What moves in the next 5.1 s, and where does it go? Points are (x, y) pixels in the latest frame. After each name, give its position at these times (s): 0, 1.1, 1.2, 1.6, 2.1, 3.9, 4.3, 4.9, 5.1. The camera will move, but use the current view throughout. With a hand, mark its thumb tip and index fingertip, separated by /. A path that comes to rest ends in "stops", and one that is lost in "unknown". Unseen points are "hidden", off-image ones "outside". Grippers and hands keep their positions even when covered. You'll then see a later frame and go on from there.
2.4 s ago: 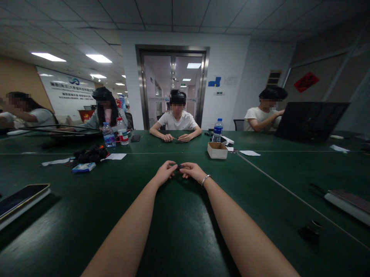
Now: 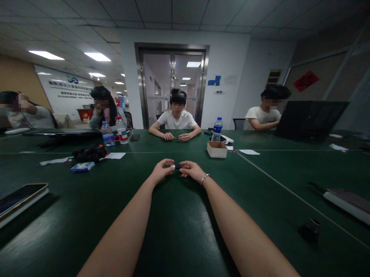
small black knob-like part with metal end: (177, 166) (177, 165) (177, 166) (176, 168) (180, 162) hidden hidden outside outside
small black knob-like part with metal end: (311, 229) (311, 229) (311, 229) (311, 229) (311, 229) (294, 221) (216, 185) (178, 170) (177, 172)
left hand: (176, 166)/(174, 163) (175, 167)/(174, 163) (175, 167)/(174, 164) (175, 164)/(175, 164) (181, 157)/(182, 154) unknown
right hand: (179, 171)/(179, 165) (180, 171)/(179, 165) (180, 171)/(179, 165) (178, 170)/(179, 168) (180, 161)/(178, 169) (284, 226)/(280, 220) (214, 192)/(211, 187) (176, 174)/(176, 170) (175, 175)/(175, 172)

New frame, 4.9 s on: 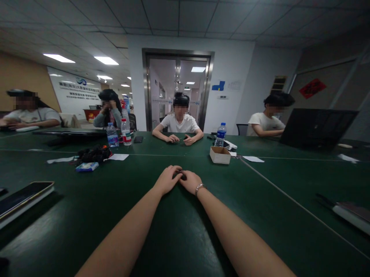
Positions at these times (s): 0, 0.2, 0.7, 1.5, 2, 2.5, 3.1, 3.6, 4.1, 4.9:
left hand: (181, 176)/(183, 171) (180, 176)/(182, 173) (177, 178)/(177, 174) (177, 177)/(178, 173) (178, 176)/(178, 174) (178, 176)/(177, 174) (178, 176)/(177, 174) (177, 175)/(177, 175) (177, 172)/(176, 178) (178, 175)/(177, 175)

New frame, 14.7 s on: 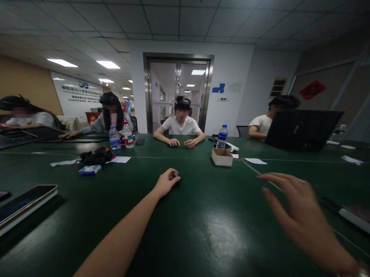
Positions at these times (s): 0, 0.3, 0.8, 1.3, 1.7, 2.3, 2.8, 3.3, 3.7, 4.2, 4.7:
left hand: (180, 177)/(179, 174) (178, 173)/(175, 171) (177, 169)/(175, 172) (176, 168)/(174, 174) (174, 166)/(172, 178) (174, 167)/(172, 179) (177, 173)/(175, 171) (177, 173)/(174, 169) (177, 175)/(175, 168) (175, 173)/(172, 166) (174, 172)/(172, 166)

